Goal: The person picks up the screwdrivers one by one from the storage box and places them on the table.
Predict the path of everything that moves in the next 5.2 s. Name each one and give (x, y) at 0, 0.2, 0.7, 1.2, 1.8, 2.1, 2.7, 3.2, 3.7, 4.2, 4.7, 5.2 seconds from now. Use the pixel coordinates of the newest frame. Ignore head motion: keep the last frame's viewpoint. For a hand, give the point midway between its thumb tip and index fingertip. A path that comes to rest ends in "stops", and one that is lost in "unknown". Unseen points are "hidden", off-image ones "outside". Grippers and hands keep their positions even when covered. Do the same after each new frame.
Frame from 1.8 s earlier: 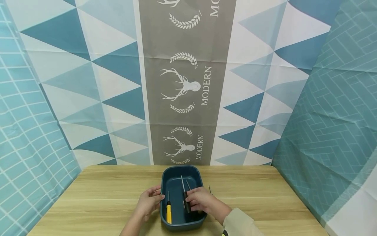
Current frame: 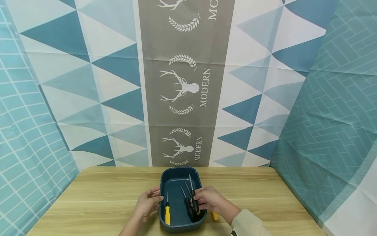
black-handled screwdriver: (194, 199) (196, 198) (201, 197) (205, 196) (209, 197) (211, 198) (214, 200) (214, 202) (217, 203) stops
right hand: (190, 198) (192, 198) (197, 196) (201, 196) (205, 197) (207, 197) (212, 201) (211, 203) (214, 205) stops

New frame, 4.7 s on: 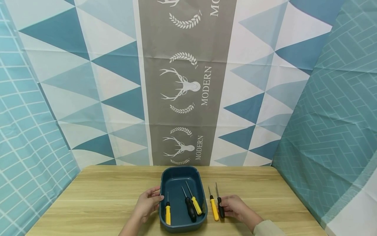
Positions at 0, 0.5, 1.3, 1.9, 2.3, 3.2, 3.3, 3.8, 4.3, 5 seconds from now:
right hand: (217, 206) (217, 207) (217, 208) (217, 207) (218, 208) (218, 208) (219, 206) (215, 200) (212, 194) (203, 195)

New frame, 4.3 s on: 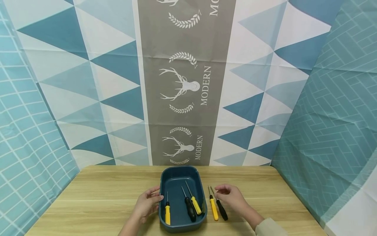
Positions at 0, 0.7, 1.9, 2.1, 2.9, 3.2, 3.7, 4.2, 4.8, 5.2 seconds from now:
right hand: (212, 194) (202, 194) (189, 197) (186, 197) (177, 201) (174, 203) (171, 205) (170, 205) stops

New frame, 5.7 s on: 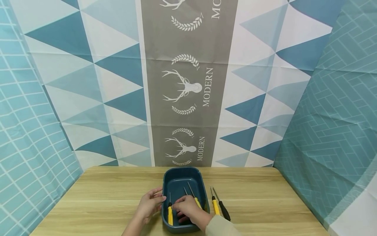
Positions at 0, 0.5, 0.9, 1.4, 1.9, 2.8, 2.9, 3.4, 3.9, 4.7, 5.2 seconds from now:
right hand: (169, 209) (168, 209) (167, 211) (166, 213) (165, 214) (165, 214) (165, 214) (163, 215) (165, 214) (167, 212) (169, 209)

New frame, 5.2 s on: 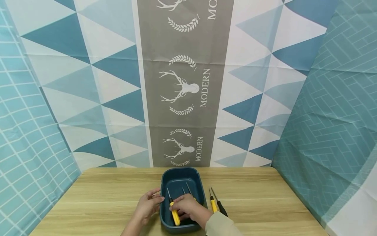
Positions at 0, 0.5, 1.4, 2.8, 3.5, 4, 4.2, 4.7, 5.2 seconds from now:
yellow-handled screwdriver with black collar: (173, 208) (177, 206) (181, 204) (194, 199) (201, 196) (207, 195) (209, 195) (215, 197) (218, 199)
right hand: (167, 210) (171, 207) (175, 204) (188, 199) (196, 196) (202, 195) (204, 195) (210, 196) (214, 198)

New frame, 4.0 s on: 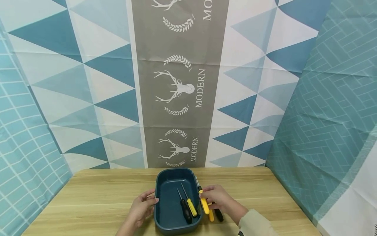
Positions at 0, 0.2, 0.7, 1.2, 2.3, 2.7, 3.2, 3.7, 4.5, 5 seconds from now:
yellow-handled screwdriver with black collar: (202, 196) (204, 196) (210, 197) (213, 200) (222, 201) stops
right hand: (197, 196) (199, 196) (205, 197) (209, 199) (219, 201) (219, 201) (218, 202) stops

